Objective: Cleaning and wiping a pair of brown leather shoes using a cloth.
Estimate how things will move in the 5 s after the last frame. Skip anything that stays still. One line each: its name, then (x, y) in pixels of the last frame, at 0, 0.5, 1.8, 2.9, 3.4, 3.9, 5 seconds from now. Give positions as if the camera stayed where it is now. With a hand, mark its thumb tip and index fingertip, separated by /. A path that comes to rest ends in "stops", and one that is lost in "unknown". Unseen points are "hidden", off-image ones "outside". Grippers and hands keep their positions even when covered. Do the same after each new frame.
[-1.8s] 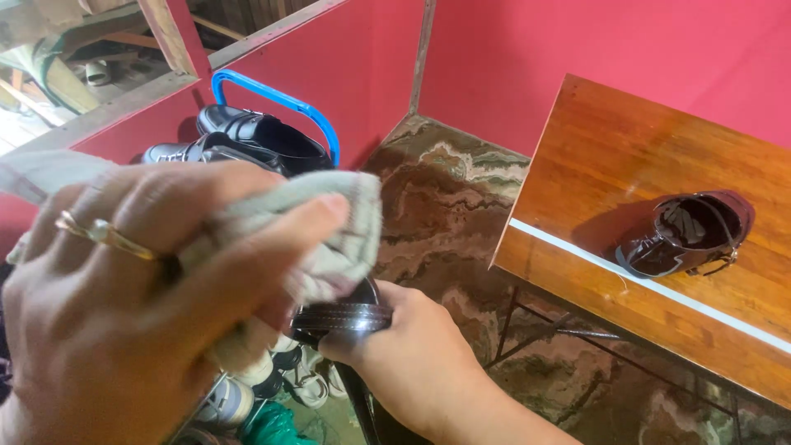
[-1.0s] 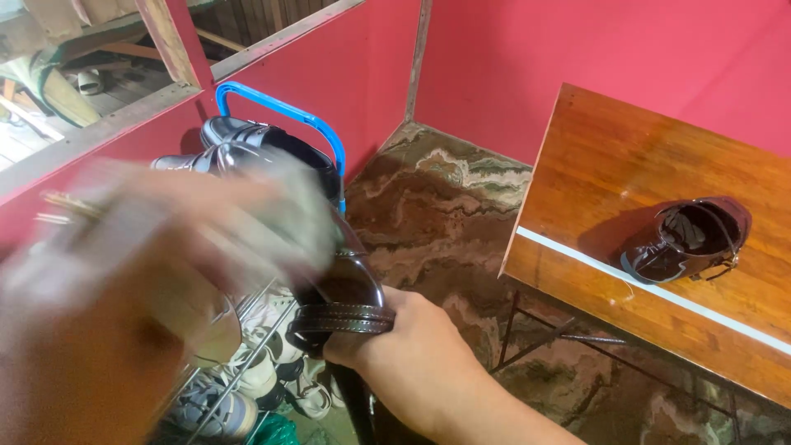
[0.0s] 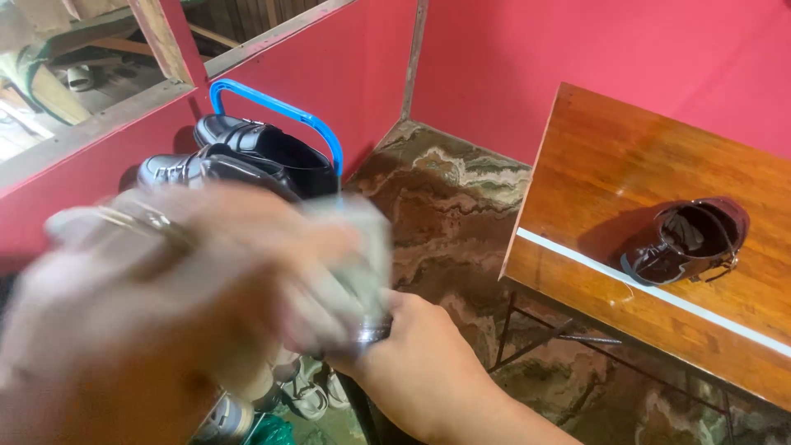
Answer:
glossy brown leather shoe with buckle strap: (365, 336) (370, 341) (320, 279) (319, 321) (330, 342) (320, 335) (311, 287)
white cloth with red plaid stripes: (315, 278) (316, 282) (129, 159) (240, 272) (282, 280) (275, 263) (142, 248)
left hand: (287, 302)/(322, 208) (179, 181)/(171, 119) (251, 228)/(275, 163) (235, 272)/(235, 204) (243, 290)/(258, 206) (228, 293)/(255, 198) (187, 234)/(185, 178)
right hand: (317, 353)/(332, 331) (328, 366)/(342, 342) (326, 351)/(333, 321) (362, 338)/(342, 236) (359, 332)/(330, 257) (363, 323)/(320, 259) (373, 300)/(337, 219)

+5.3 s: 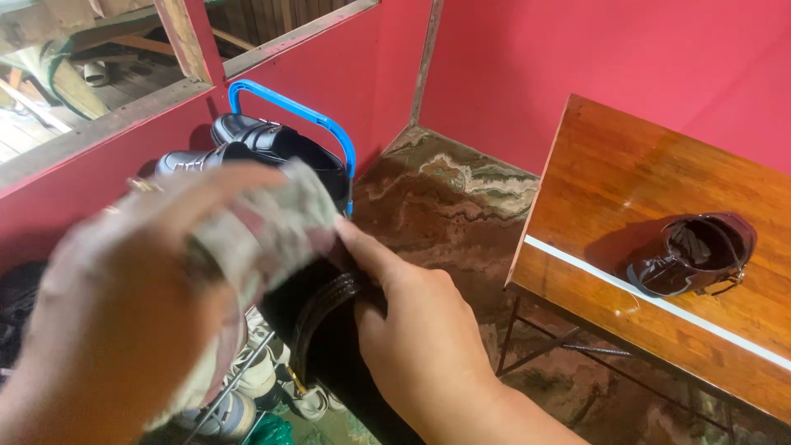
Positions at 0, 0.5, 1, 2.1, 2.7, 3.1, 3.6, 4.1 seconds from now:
glossy brown leather shoe with buckle strap: (321, 309) (316, 310) (318, 294) (332, 281) (349, 298) (318, 277) (299, 294) (276, 307)
white cloth with red plaid stripes: (253, 247) (242, 236) (166, 240) (195, 318) (213, 317) (165, 280) (127, 267) (94, 256)
left hand: (239, 238)/(255, 179) (228, 243)/(251, 167) (200, 232)/(215, 173) (213, 258)/(215, 229) (211, 257)/(204, 236) (207, 244)/(152, 280) unknown
right hand: (368, 302)/(342, 224) (367, 312)/(325, 238) (372, 304)/(332, 233) (366, 271)/(350, 210) (355, 297)/(334, 280) (345, 291)/(327, 222) (343, 305)/(307, 228) (339, 310)/(295, 228)

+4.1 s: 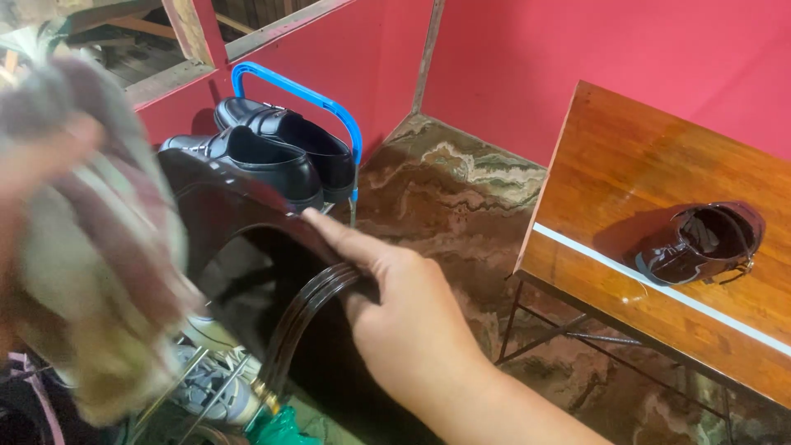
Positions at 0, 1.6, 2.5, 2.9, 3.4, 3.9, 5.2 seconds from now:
glossy brown leather shoe with buckle strap: (284, 297) (316, 301) (315, 302) (317, 308) (318, 320) (327, 329) (321, 298)
white cloth with red plaid stripes: (99, 241) hidden (192, 296) (169, 299) (237, 280) (260, 289) (170, 314)
right hand: (348, 302)/(304, 217) (353, 329)/(320, 241) (364, 326)/(319, 252) (361, 328)/(317, 261) (360, 330)/(319, 278) (361, 329)/(321, 282) (368, 284)/(329, 228)

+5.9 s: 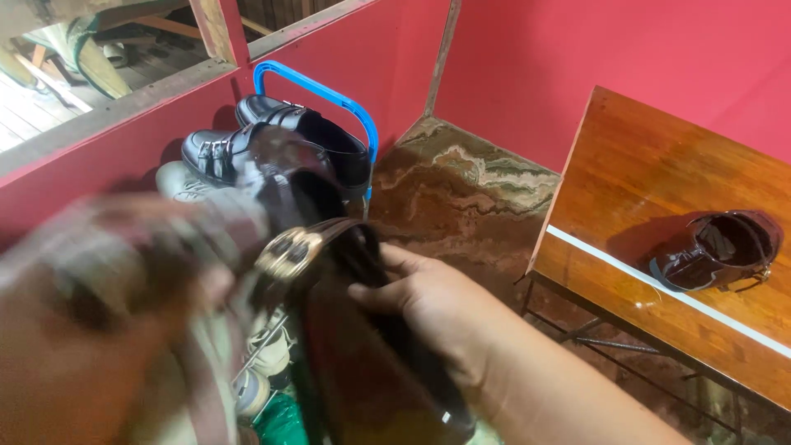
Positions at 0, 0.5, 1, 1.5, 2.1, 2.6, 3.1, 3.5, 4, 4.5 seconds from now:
glossy brown leather shoe with buckle strap: (346, 297) (353, 321) (346, 335) (355, 252) (365, 344) (371, 358) (385, 410) (388, 252) (355, 238) (378, 249)
white cloth with red plaid stripes: (179, 297) (213, 356) (211, 318) (314, 358) (244, 314) (280, 302) (345, 338) (313, 323) (305, 349) (268, 341)
left hand: (206, 274)/(198, 231) (241, 354)/(226, 309) (257, 346)/(247, 249) (275, 345)/(292, 249) (256, 391)/(289, 294) (299, 347)/(314, 245) (329, 382)/(354, 272) (321, 359)/(325, 266) (320, 385)/(340, 273) (283, 363)/(291, 267)
right hand: (356, 292)/(332, 252) (371, 274)/(315, 288) (350, 270)/(301, 303) (356, 262)/(306, 285) (364, 271)/(314, 306) (364, 277)/(317, 303) (384, 255)/(317, 270) (397, 254)/(328, 281) (409, 218)/(316, 262) (421, 213)/(318, 232)

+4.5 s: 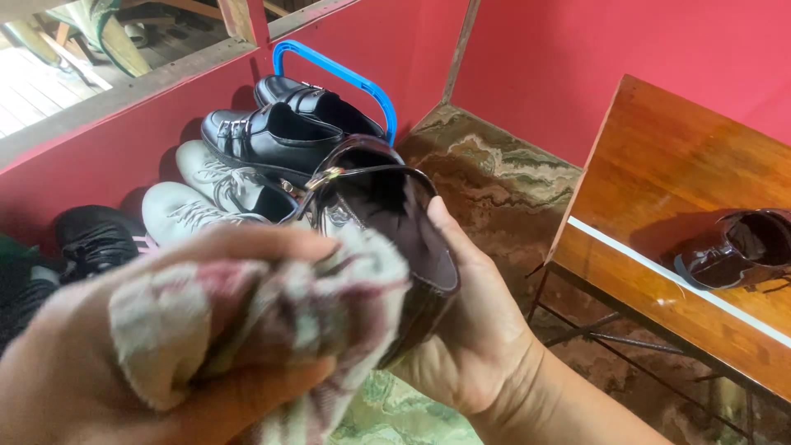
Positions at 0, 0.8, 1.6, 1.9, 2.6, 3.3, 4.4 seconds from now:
glossy brown leather shoe with buckle strap: (389, 235) (387, 178) (412, 341) (409, 273) (400, 286) (381, 238) (345, 239)
white cloth with red plaid stripes: (278, 321) (334, 282) (336, 263) (284, 304) (269, 286) (399, 370) (312, 341)
left hand: (293, 344)/(303, 247) (351, 312)/(358, 234) (358, 306)/(355, 194) (298, 348)/(305, 234) (272, 337)/(310, 217) (341, 406)/(382, 284) (306, 348)/(301, 268)
right hand: (434, 200)/(329, 215) (417, 205)/(333, 215) (432, 220)/(361, 213) (422, 235)/(354, 218) (415, 224)/(339, 238) (438, 220)/(342, 275) (381, 249)/(366, 216)

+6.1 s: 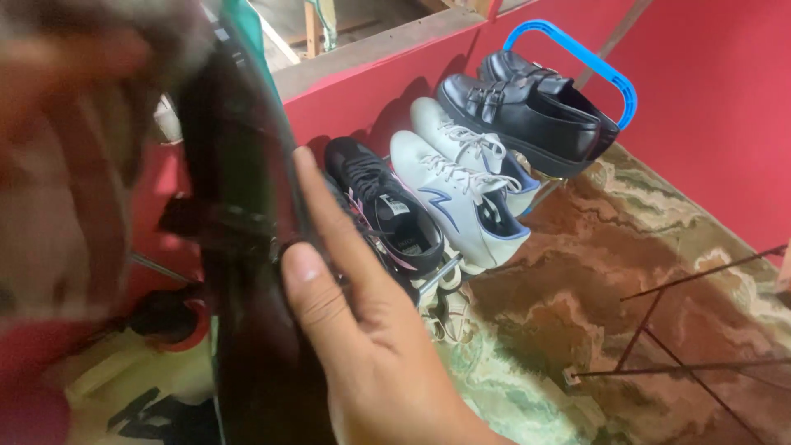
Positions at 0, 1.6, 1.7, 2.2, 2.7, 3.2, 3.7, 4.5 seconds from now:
glossy brown leather shoe with buckle strap: (253, 241) (262, 247) (267, 247) (304, 242) (321, 241) (342, 251) (353, 245) (414, 172)
white cloth with red plaid stripes: (74, 173) hidden hidden hidden (253, 150) (288, 186) (293, 167) (367, 349)
right hand: (298, 248)/(302, 158) (227, 313)/(294, 200) (242, 308)/(311, 204) (277, 287)/(338, 191) (302, 260)/(345, 183) (318, 263)/(347, 185) (342, 262)/(372, 188) (475, 182)/(373, 176)

